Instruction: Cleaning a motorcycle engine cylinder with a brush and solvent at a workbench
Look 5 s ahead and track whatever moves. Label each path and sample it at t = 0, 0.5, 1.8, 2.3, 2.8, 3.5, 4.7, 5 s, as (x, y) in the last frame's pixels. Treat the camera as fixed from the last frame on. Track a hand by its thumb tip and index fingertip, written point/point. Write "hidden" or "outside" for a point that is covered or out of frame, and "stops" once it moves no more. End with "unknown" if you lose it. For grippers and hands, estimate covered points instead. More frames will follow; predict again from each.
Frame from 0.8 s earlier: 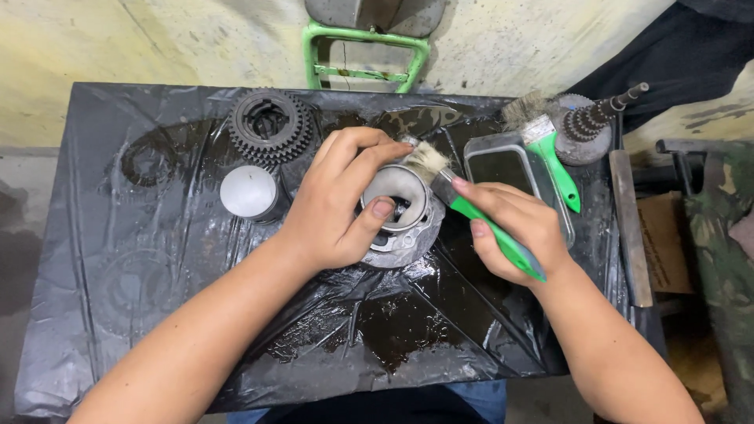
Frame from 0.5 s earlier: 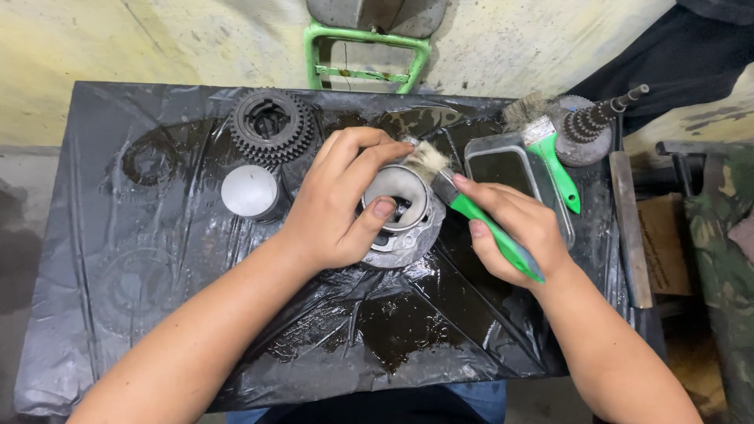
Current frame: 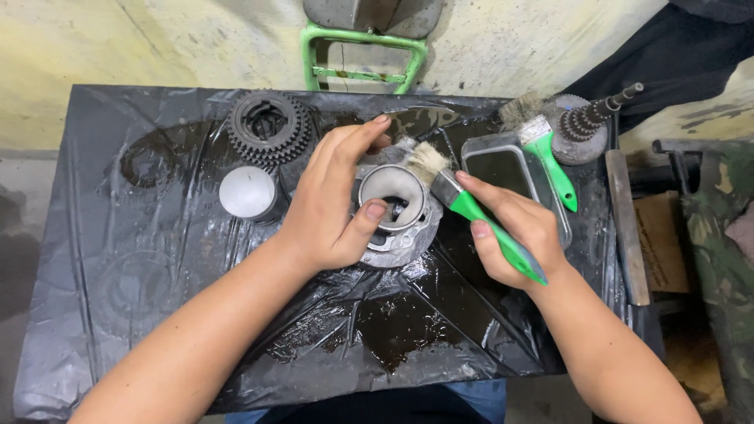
left hand: (378, 207)/(383, 124) (383, 202)/(400, 165) (383, 198)/(398, 154) (383, 198)/(391, 140) (379, 201)/(382, 131) (387, 195)/(393, 143) (385, 201)/(389, 135) (385, 199)/(393, 140)
right hand: (479, 223)/(464, 182) (473, 218)/(457, 184) (471, 217)/(463, 181) (482, 218)/(469, 186) (465, 212)/(456, 182) (473, 210)/(464, 175) (468, 213)/(457, 179) (483, 219)/(479, 176)

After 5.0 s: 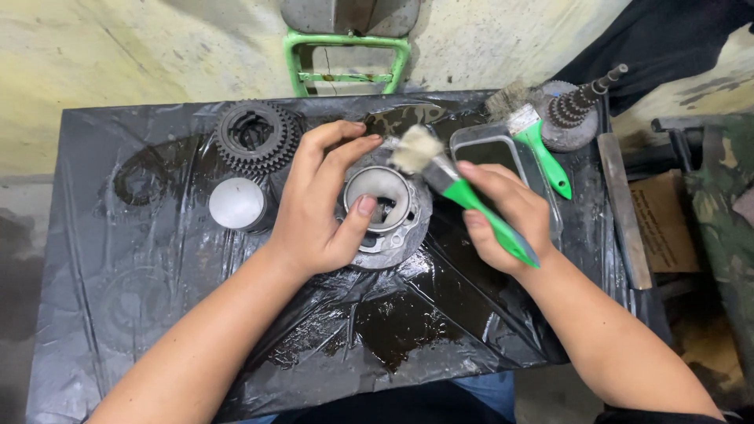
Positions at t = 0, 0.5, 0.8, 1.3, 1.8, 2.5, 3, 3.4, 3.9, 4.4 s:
paintbrush with green and grey handle: (465, 197) (454, 197) (451, 199) (468, 195) (462, 199) (471, 188) (459, 201) (463, 195) (445, 209) (565, 160)
left hand: (367, 201)/(373, 142) (369, 199)/(373, 142) (367, 200)/(363, 135) (374, 203)/(381, 164) (375, 202)/(379, 153) stops
right hand: (473, 214)/(466, 171) (456, 210)/(445, 170) (452, 209)/(439, 176) (476, 215)/(468, 172) (465, 206)/(448, 173) (473, 193)/(457, 164) (459, 214)/(439, 182) (468, 208)/(454, 173) (436, 234)/(422, 191) (585, 136)/(538, 124)

